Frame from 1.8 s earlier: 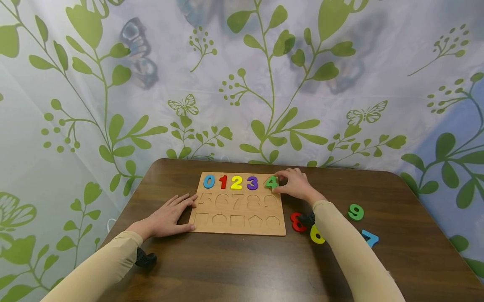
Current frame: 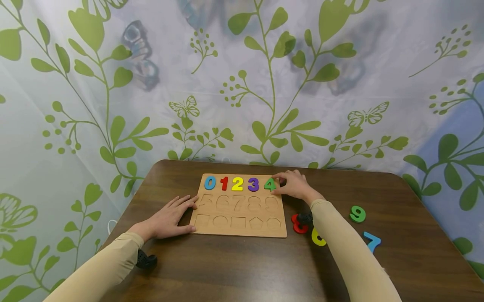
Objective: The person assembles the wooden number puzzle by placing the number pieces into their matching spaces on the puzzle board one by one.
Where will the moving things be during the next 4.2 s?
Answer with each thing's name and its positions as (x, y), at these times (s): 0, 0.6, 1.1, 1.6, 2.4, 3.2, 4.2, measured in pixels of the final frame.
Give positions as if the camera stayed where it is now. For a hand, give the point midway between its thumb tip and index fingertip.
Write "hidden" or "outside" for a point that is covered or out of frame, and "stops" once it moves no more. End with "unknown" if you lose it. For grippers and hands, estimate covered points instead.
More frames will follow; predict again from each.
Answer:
right hand: (275, 186) (276, 185) (276, 184) (281, 182) (291, 184) (317, 197) (330, 212)

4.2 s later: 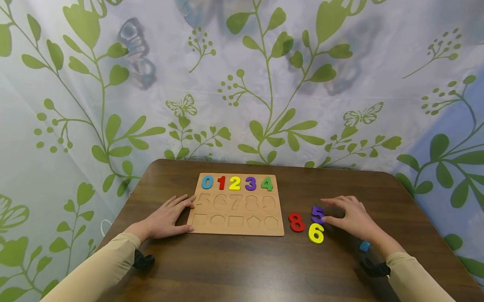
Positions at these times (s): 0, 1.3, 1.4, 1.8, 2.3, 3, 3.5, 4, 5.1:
purple number 5 piece: (318, 215) (318, 214) (318, 213) (318, 210) (318, 210) (318, 210) (318, 210) (318, 210) (296, 197)
right hand: (326, 211) (323, 215) (323, 214) (323, 211) (322, 211) (323, 211) (323, 211) (323, 211) (300, 200)

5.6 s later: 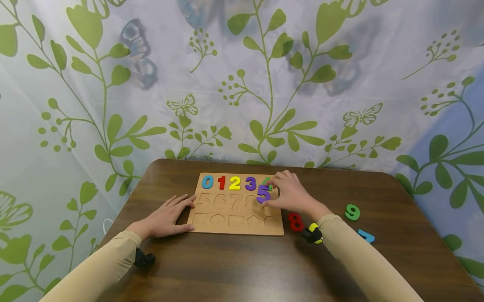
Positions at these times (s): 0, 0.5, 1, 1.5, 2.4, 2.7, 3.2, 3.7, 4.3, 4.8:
purple number 5 piece: (264, 194) (238, 198) (221, 201) (213, 202) (205, 200) stops
right hand: (268, 197) (242, 201) (224, 204) (215, 205) (208, 202) (208, 201) (207, 201) (207, 201) (221, 192) (251, 186)

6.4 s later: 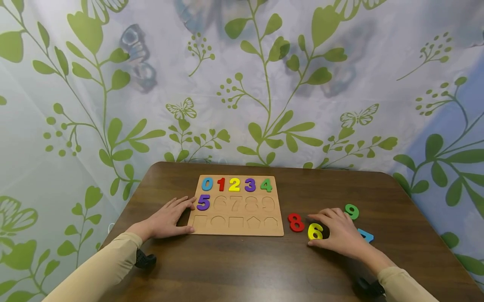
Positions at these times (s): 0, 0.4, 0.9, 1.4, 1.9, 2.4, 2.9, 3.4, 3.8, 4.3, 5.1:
yellow number 6 piece: (315, 232) (315, 232) (316, 233) (316, 232) (314, 232) (314, 231) (314, 231) (311, 224) (294, 214) (273, 208) (246, 202)
right hand: (312, 231) (317, 233) (318, 234) (319, 234) (318, 233) (318, 233) (318, 233) (314, 227) (299, 218) (278, 212) (250, 205)

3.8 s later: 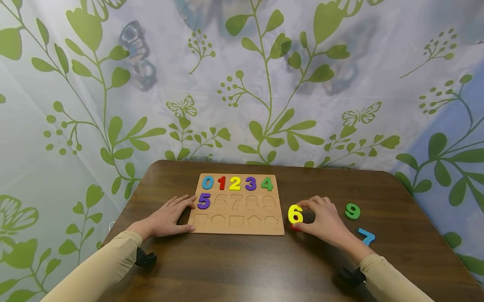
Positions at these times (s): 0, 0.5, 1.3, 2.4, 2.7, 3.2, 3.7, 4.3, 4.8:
yellow number 6 piece: (295, 214) (274, 207) (247, 201) (226, 200) (224, 201) (222, 200) stops
right hand: (300, 218) (279, 212) (250, 204) (229, 202) (226, 203) stops

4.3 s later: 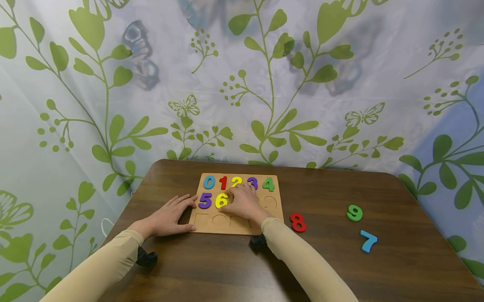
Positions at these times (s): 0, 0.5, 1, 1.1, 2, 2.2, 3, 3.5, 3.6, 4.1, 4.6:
right hand: (225, 202) (225, 202) (234, 197) (237, 196) (290, 197) (309, 200) (367, 233) (372, 241) stops

